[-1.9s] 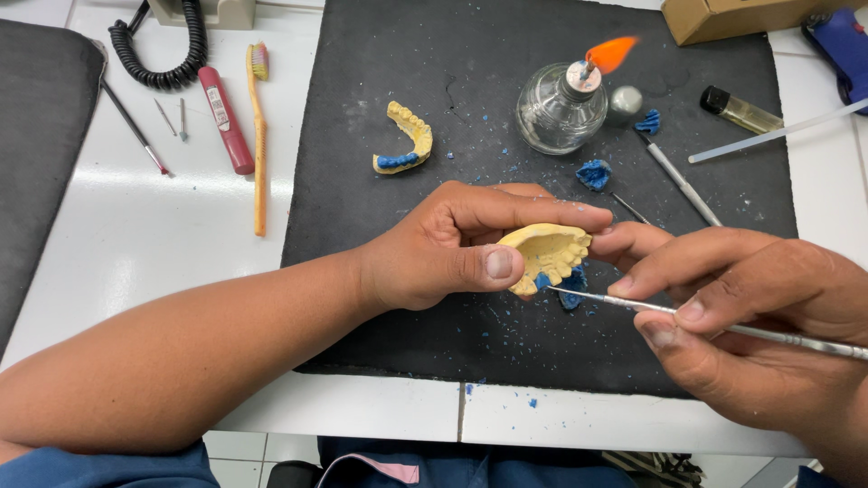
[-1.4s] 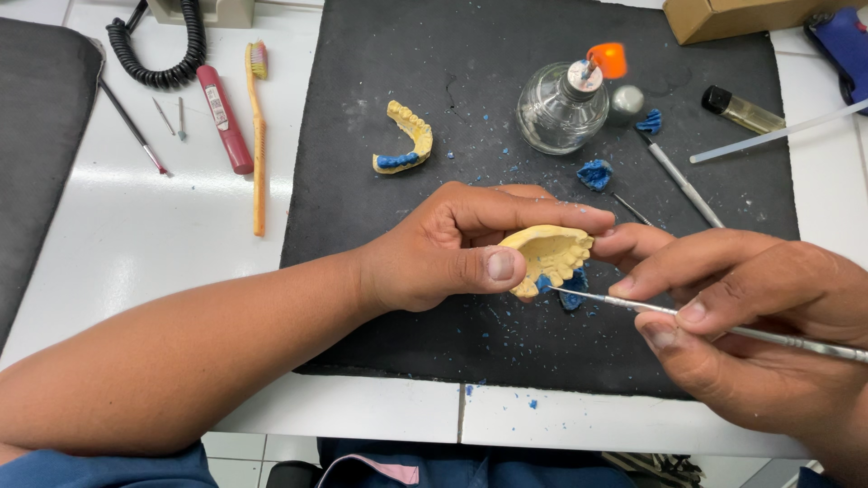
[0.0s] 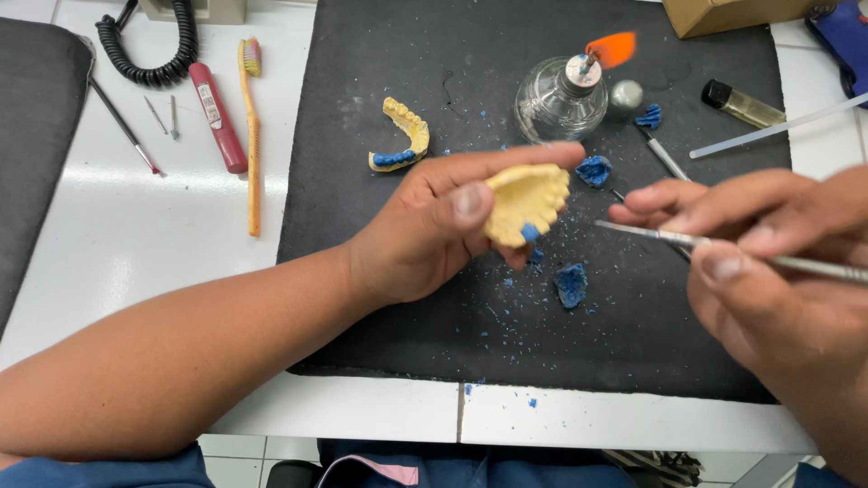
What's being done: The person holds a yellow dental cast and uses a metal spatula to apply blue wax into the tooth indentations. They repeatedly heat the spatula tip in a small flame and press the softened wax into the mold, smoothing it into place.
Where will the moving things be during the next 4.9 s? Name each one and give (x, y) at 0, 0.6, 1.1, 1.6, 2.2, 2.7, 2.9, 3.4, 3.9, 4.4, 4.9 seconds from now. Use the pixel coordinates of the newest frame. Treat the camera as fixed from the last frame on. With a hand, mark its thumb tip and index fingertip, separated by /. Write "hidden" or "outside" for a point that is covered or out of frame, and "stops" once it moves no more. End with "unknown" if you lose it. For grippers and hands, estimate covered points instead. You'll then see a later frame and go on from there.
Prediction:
yellow full-palate dental cast: (525, 202) (520, 184) (522, 195) (522, 197) (534, 211) (542, 229) (546, 244) (551, 253) stops
metal wax spatula with hooked tip: (759, 256) (675, 228) (673, 214) (749, 169) (757, 97) (747, 287) (739, 302) (737, 316) (734, 318) (732, 319) (727, 325)
left hand: (483, 190)/(558, 166) (471, 171)/(554, 147) (475, 183)/(554, 162) (478, 183)/(557, 159) (504, 198)/(570, 177) (511, 219)/(575, 201) (521, 240)/(582, 217) (527, 258)/(585, 227) (525, 260)/(585, 232) stops
right hand: (702, 257)/(744, 234) (587, 249)/(604, 243) (584, 235)/(606, 228) (686, 154)/(708, 158) (706, 75)/(720, 70) (693, 280)/(731, 259) (670, 295)/(702, 272) (662, 311)/(693, 286) (653, 309)/(687, 288) (652, 311)/(679, 291) (650, 320)/(673, 301)

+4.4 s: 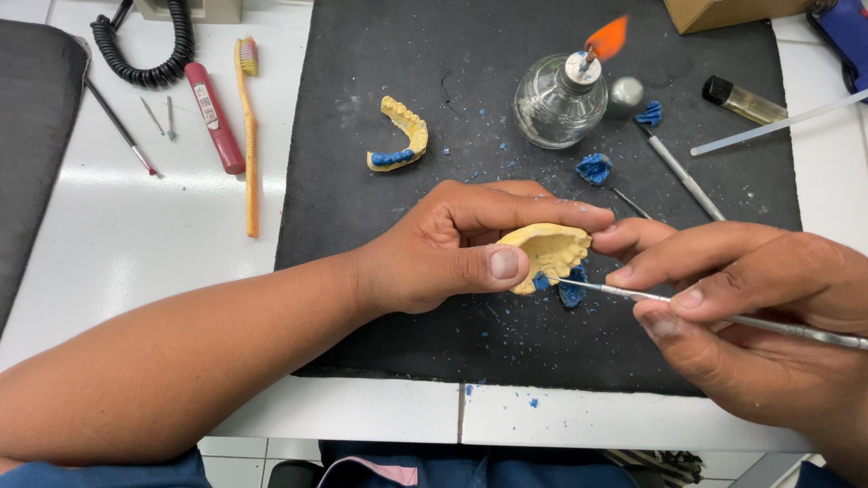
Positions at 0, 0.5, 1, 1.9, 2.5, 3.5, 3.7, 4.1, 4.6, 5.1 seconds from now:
yellow full-palate dental cast: (547, 253) (544, 253) (545, 254) (522, 209) (532, 211) (540, 236) (544, 251) (545, 260) stops
metal wax spatula with hooked tip: (732, 317) (728, 323) (727, 327) (680, 211) (758, 121) (757, 276) (743, 298) (732, 317) (732, 324) (730, 325)
left hand: (522, 259)/(582, 234) (517, 258)/(580, 232) (513, 260)/(578, 233) (483, 204)/(560, 172) (495, 205)/(567, 175) (506, 227)/(577, 208) (496, 246)/(583, 216) (515, 253)/(583, 240) (512, 261)/(586, 241) (512, 261)/(587, 244)
right hand: (652, 309)/(679, 289) (650, 319)/(673, 299) (651, 320)/(674, 301) (586, 235)/(604, 229) (708, 110)/(719, 102) (717, 283)/(763, 262) (671, 296)/(704, 267) (656, 315)/(686, 290) (649, 323)/(676, 295) (650, 321)/(673, 297)

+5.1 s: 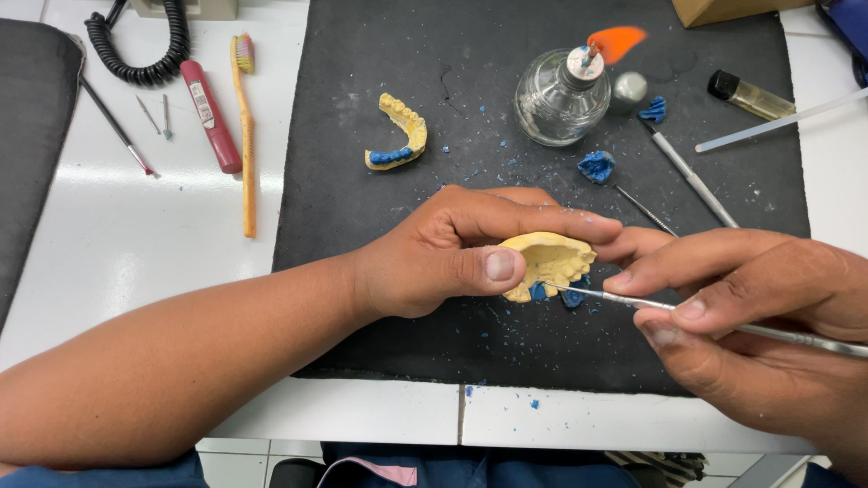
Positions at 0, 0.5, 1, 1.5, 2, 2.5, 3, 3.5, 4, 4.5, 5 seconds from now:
yellow full-palate dental cast: (551, 263) (550, 264) (536, 232) (522, 201) (523, 198) (527, 205) (538, 208) (533, 212) (536, 233) stops
metal wax spatula with hooked tip: (738, 327) (735, 327) (735, 328) (758, 238) (684, 213) (720, 182) (755, 82) (744, 211) (718, 276) (716, 287) (717, 291)
right hand: (655, 321)/(678, 298) (655, 319)/(685, 296) (662, 319)/(690, 300) (686, 251)/(715, 229) (589, 235)/(607, 228) (640, 189)/(663, 183) (711, 75)/(717, 73) (705, 208)/(719, 198) (653, 279)/(665, 265) (640, 288)/(660, 274) (643, 290)/(660, 277)

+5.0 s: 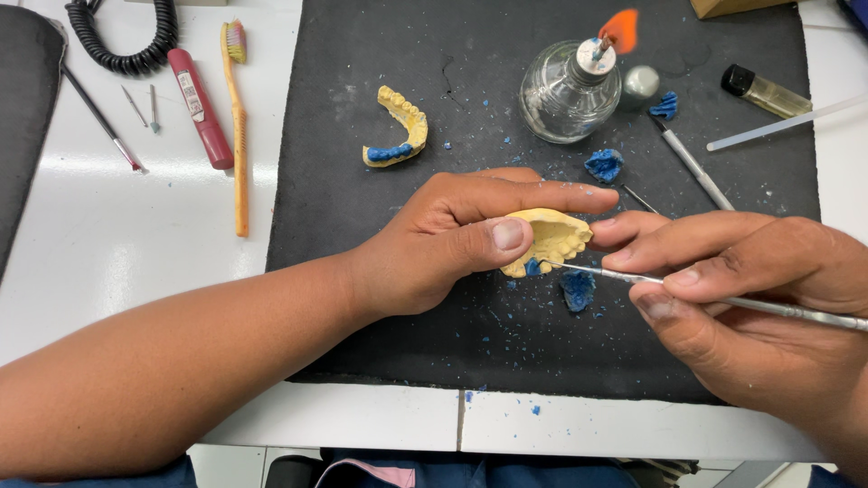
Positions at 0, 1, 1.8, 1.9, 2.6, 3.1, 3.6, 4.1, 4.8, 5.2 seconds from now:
metal wax spatula with hooked tip: (732, 301) (731, 301) (733, 302) (734, 301) (733, 305) (733, 303) (774, 236) (780, 68) (773, 69) (744, 174)
right hand: (654, 296)/(674, 284) (653, 296)/(669, 284) (656, 299)/(676, 284) (652, 296)/(672, 284) (652, 299)/(674, 284) (653, 296)/(672, 276) (737, 231)/(743, 216) (735, 62)/(726, 52) (730, 64)/(719, 57) (674, 186)/(697, 170)

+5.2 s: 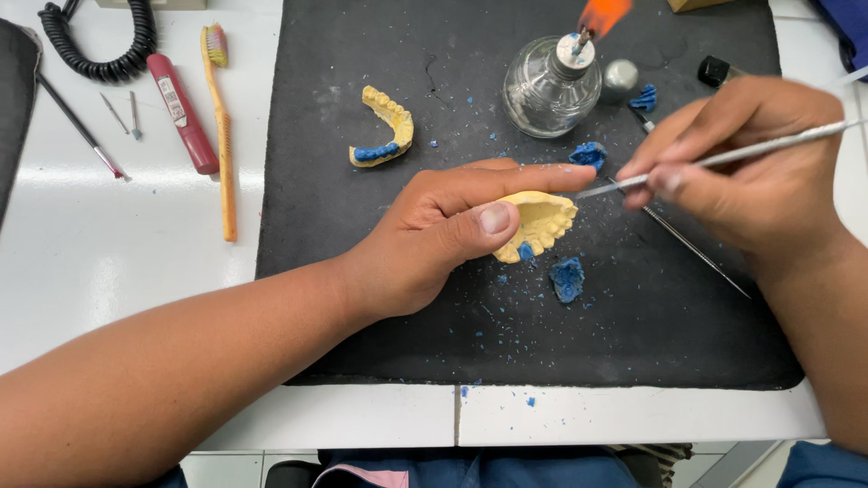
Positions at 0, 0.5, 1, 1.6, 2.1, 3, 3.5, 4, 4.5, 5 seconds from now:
yellow full-palate dental cast: (536, 224) (541, 227) (538, 226) (537, 220) (543, 223) (543, 224) (542, 224) (544, 227) (546, 228) (560, 206)
metal wax spatula with hooked tip: (726, 157) (707, 192) (734, 143) (764, 82) (729, 263) (718, 278) (715, 281) (717, 280) (717, 281) (768, 140)
left hand: (510, 212)/(570, 187) (517, 214)/(574, 191) (512, 215)/(571, 192) (513, 212)/(570, 184) (514, 215)/(575, 184) (524, 217)/(580, 192) (520, 215)/(580, 191) (524, 219)/(579, 195) (524, 219)/(580, 194) (547, 248)/(586, 164)
right hand: (659, 171)/(681, 155) (597, 223)/(604, 212) (657, 148)/(673, 142) (725, 76)/(728, 75) (652, 265)/(688, 249) (637, 280)/(671, 266) (638, 285)/(670, 268) (637, 280)/(670, 266) (640, 280)/(672, 262) (689, 138)/(715, 136)

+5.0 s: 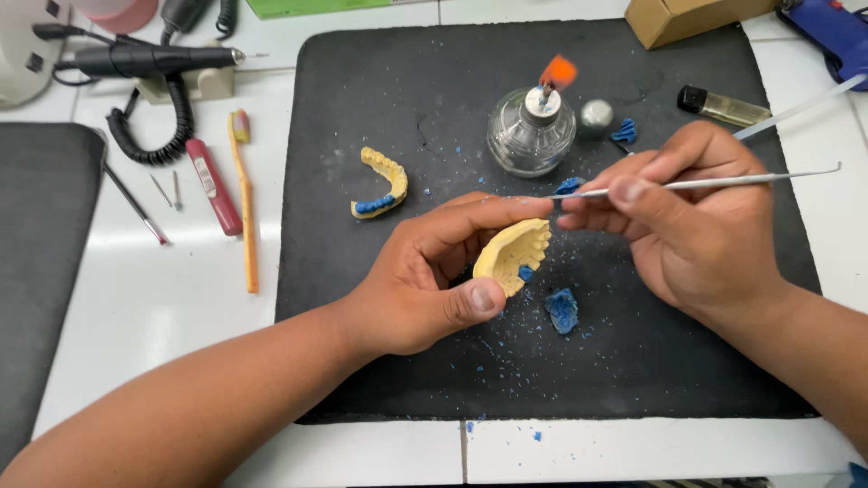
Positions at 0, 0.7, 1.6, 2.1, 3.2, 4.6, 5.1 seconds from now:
metal wax spatula with hooked tip: (698, 183) (664, 259) (698, 160) (689, 115) (675, 249) (671, 271) (675, 275)
left hand: (496, 295)/(539, 217) (495, 311)/(508, 203) (500, 303)/(511, 200) (519, 333)/(520, 212) (511, 300)/(528, 200) (510, 299)/(535, 215) (517, 302)/(539, 213)
right hand: (632, 186)/(654, 183) (572, 279)/(589, 270) (656, 153)/(665, 135) (659, 99)/(647, 99) (630, 249)/(647, 231) (637, 271)/(641, 252) (631, 278)/(634, 260)

